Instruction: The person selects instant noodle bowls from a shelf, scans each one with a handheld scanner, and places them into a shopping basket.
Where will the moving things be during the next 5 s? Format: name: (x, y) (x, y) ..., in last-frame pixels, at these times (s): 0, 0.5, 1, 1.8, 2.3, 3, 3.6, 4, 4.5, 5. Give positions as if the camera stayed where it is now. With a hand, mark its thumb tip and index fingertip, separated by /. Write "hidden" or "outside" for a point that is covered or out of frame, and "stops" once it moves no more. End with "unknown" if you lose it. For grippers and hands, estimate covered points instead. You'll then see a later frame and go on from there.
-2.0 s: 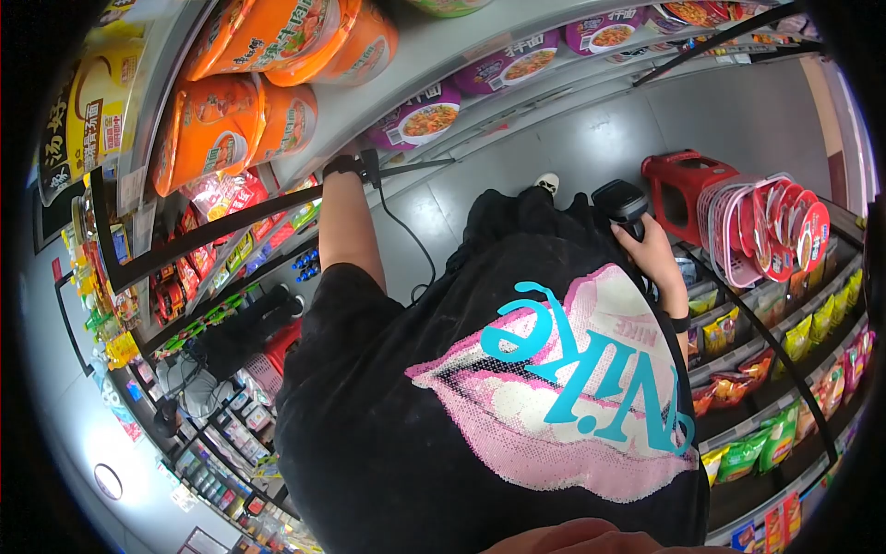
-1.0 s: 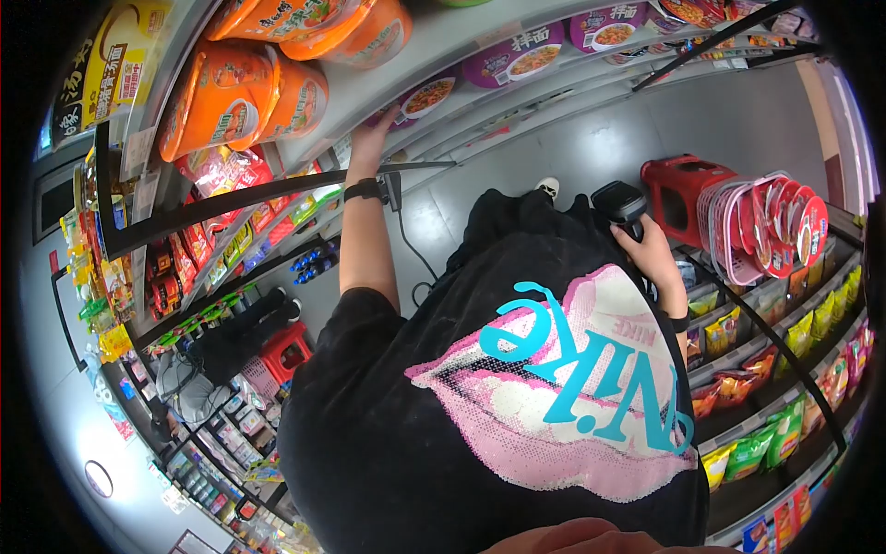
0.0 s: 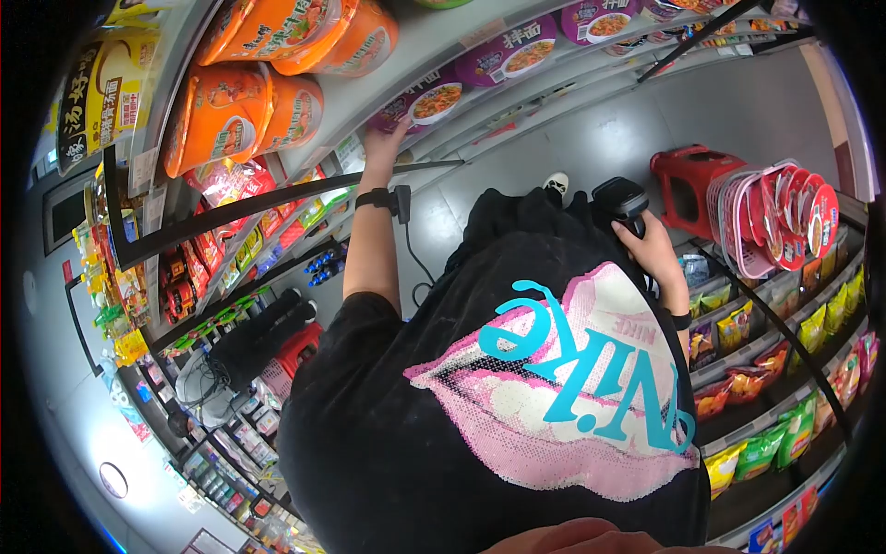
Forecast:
black handheld barcode scanner: (622, 202) (625, 188) (632, 185) (643, 178) (690, 188) (795, 238) (800, 250) (796, 226) (755, 200) (731, 185)
purple instant noodle bowl: (421, 101) (425, 76) stops
red instant noodle bowl: (822, 219) (822, 219) (822, 219) (822, 219) (822, 219) (822, 219) (840, 199) (829, 184) (679, 122) (653, 117)
left hand: (407, 120)/(394, 113) (404, 143)/(377, 131) (449, 197)/(445, 197) (464, 172)/(462, 170) (497, 143)/(491, 149) (787, 152)/(770, 151) (803, 155)/(788, 154) (777, 140)/(761, 143) (623, 116)/(608, 136) (605, 116)/(593, 135)
right hand: (617, 226)/(625, 217) (620, 214)/(630, 205) (628, 208)/(638, 200) (639, 199)/(650, 192) (683, 208)/(691, 200) (788, 246)/(786, 242) (795, 258)/(792, 255) (790, 240)/(791, 229) (757, 227)/(756, 207) (736, 215)/(736, 195)

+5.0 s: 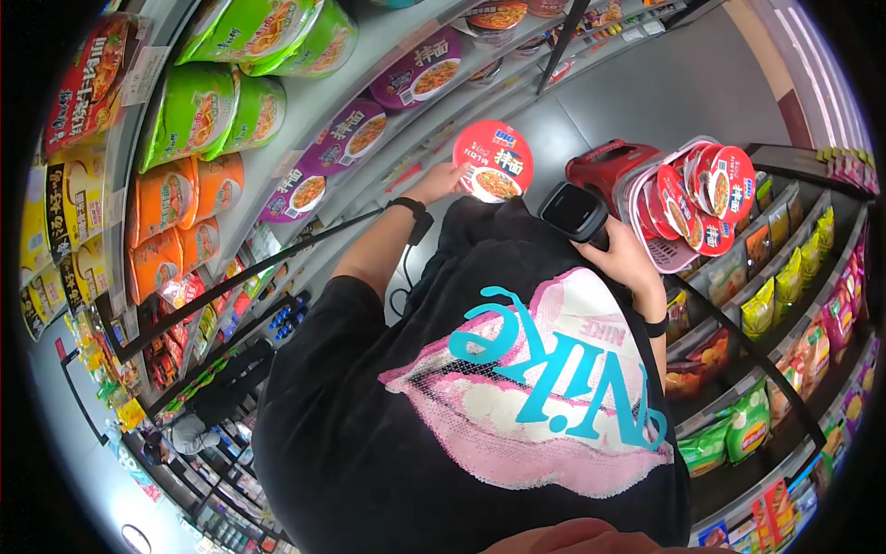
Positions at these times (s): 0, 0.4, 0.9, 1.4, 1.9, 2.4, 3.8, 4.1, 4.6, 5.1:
black handheld barcode scanner: (574, 215) (588, 202) (594, 202) (606, 198) (638, 199) (677, 223) (664, 235) (608, 222) (572, 221) (576, 226)
red instant noodle bowl: (493, 162) (447, 124) (434, 104) (435, 101) (433, 92) (433, 92) (433, 92) (433, 92) hidden hidden
red instant noodle bowl: (730, 183) (730, 183) (730, 183) (730, 183) (730, 183) (730, 183) (676, 173) (565, 157) (443, 131) (436, 108)
left hand: (467, 163)/(464, 183) (431, 139)/(438, 159) (417, 111)/(433, 123) (427, 113)/(434, 119) (512, 111)/(511, 116) (679, 142)/(664, 148) (643, 151)/(632, 150) (526, 154)/(521, 160) (423, 147)/(431, 159) (409, 117)/(417, 122)
right hand: (580, 246)/(585, 222) (581, 230)/(594, 210) (586, 227)/(599, 217) (601, 222)/(613, 207) (634, 224)/(643, 213) (673, 243)/(677, 229) (656, 256)/(661, 241) (602, 251)/(609, 236) (567, 250)/(579, 228) (565, 251)/(580, 239)

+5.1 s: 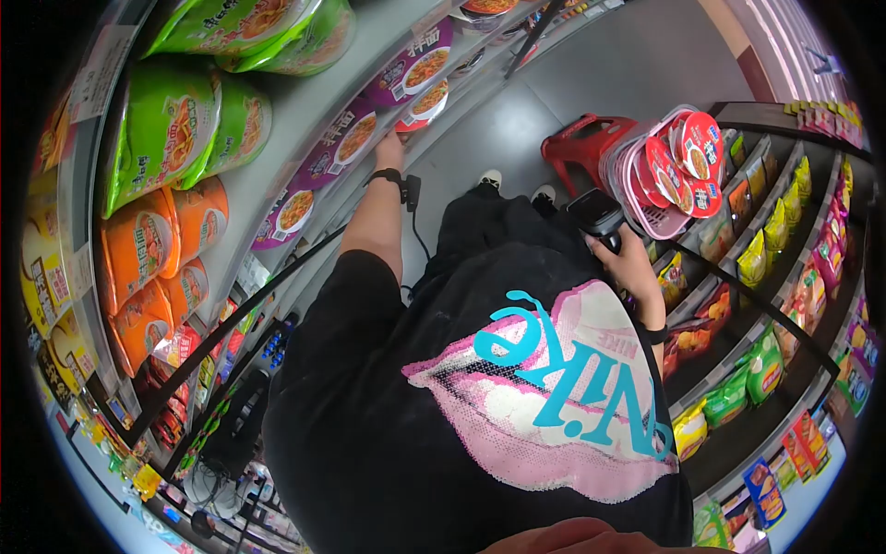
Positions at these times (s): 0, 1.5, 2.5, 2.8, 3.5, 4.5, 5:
black handheld barcode scanner: (597, 216) (639, 200) (692, 222) (690, 228) (670, 201) (597, 206) (589, 209)
red instant noodle bowl: (422, 107) (419, 86) (419, 86) (419, 86) (419, 86) hidden hidden
red instant noodle bowl: (699, 145) (699, 145) (698, 122) (689, 118) (651, 156) (434, 126) (423, 112)
left hand: (390, 120)/(399, 124) (443, 108)/(461, 131) (674, 102)/(656, 109) (666, 98)/(653, 106) (626, 143)/(609, 139) (408, 145)/(424, 158) (400, 129)/(412, 133)
right hand: (592, 243)/(601, 228) (637, 224)/(640, 207) (690, 237)/(688, 230) (688, 244)/(686, 239) (669, 223)/(668, 207) (598, 233)/(601, 210) (589, 237)/(596, 217)

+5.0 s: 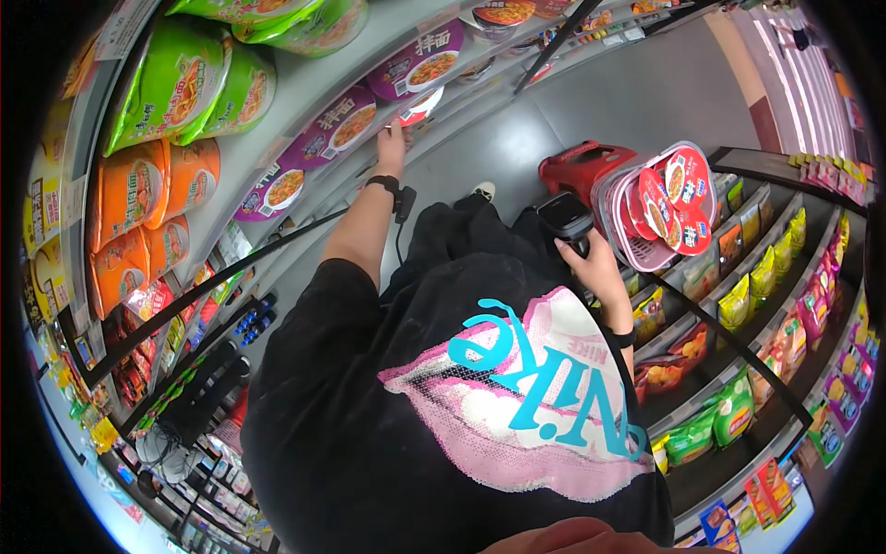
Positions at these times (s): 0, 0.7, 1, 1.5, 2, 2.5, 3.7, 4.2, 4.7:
black handheld barcode scanner: (566, 220) (565, 217) (566, 218) (574, 220) (575, 220) (591, 211) (666, 233) (648, 228) (552, 234)
red instant noodle bowl: (419, 107) (419, 105) (415, 104) (415, 100) (416, 95) (415, 81) stops
red instant noodle bowl: (658, 208) (658, 208) (658, 208) (658, 208) (658, 208) (658, 208) (674, 187) (647, 192) (479, 176)
left hand: (395, 120)/(406, 126) (396, 109)/(411, 119) (421, 125)/(421, 131) (409, 111)/(415, 106) (404, 109)/(403, 107) (436, 99)/(441, 111) (635, 160)/(617, 172) (600, 170)/(582, 180) (440, 170)/(443, 188)
right hand: (562, 247)/(572, 229) (562, 244)/(572, 227) (562, 242)/(573, 228) (569, 241)/(579, 229) (570, 243)/(580, 226) (591, 235)/(599, 223) (663, 252)/(663, 241) (645, 249)/(645, 234) (548, 261)/(556, 242)

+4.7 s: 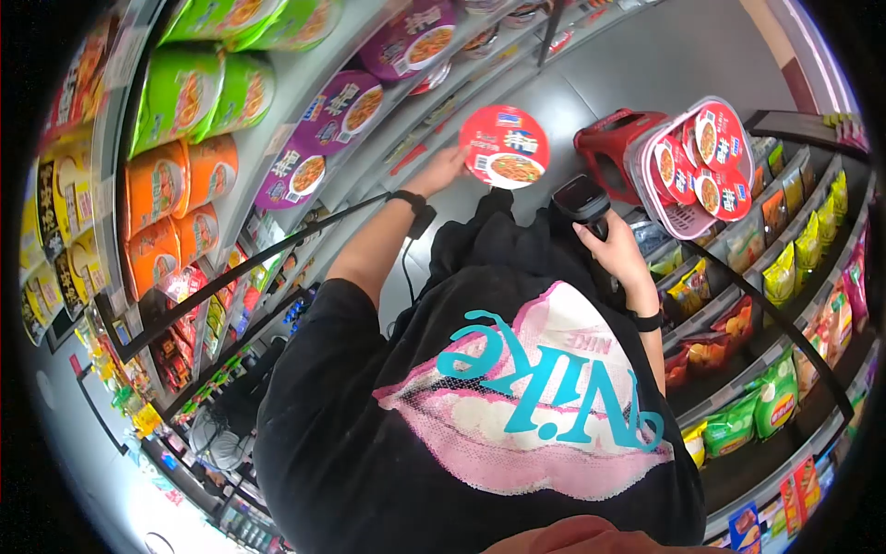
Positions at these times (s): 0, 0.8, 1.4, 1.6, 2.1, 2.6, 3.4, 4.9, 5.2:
black handheld barcode scanner: (583, 202) (552, 194) (551, 200) (553, 198) (568, 201) (610, 179) (708, 207) (726, 211) (727, 207)
red instant noodle bowl: (504, 147) (398, 131) (395, 132) (393, 132) (391, 130) (387, 119) stops
red instant noodle bowl: (721, 193) (721, 193) (721, 193) (721, 193) (721, 193) (721, 193) (721, 193) (734, 155) (715, 122)
left hand: (469, 146)/(473, 163) (385, 142)/(402, 151) (382, 142)/(394, 146) (382, 138)/(395, 144) (380, 142)/(388, 140) (432, 157)/(435, 167) (671, 135)/(663, 140) (712, 136)/(705, 144) (693, 124)/(687, 132)
right hand: (579, 230)/(588, 210) (545, 222)/(559, 201) (546, 225)/(559, 206) (548, 224)/(562, 204) (563, 226)/(576, 205) (607, 205)/(621, 193) (703, 223)/(704, 217) (723, 227)/(721, 219) (723, 223)/(721, 216)

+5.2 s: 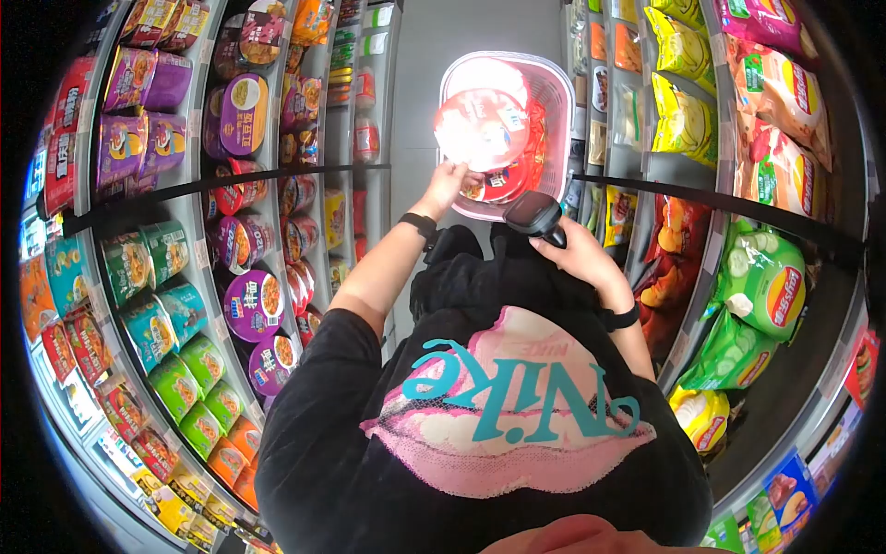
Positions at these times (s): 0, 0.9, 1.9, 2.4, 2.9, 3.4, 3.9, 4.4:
black handheld barcode scanner: (534, 216) (535, 210) (427, 327) (417, 343) (414, 343) (404, 341) (404, 332) (431, 288)
red instant noodle bowl: (482, 129) (492, 155) (371, 350) (342, 357) (341, 345) (339, 345) (330, 346) (330, 346)
left hand: (467, 160)/(475, 166) (468, 142)/(458, 139) (377, 357)/(391, 359) (347, 359)/(361, 356) (342, 347)/(350, 344) (344, 345)/(351, 341) (350, 346)/(370, 345) (373, 331)/(389, 337)
right hand: (534, 245)/(542, 225) (537, 237)/(544, 217) (439, 348)/(440, 325) (426, 364)/(431, 343) (422, 362)/(428, 347) (413, 362)/(417, 344) (411, 355)/(423, 336) (435, 312)/(447, 289)

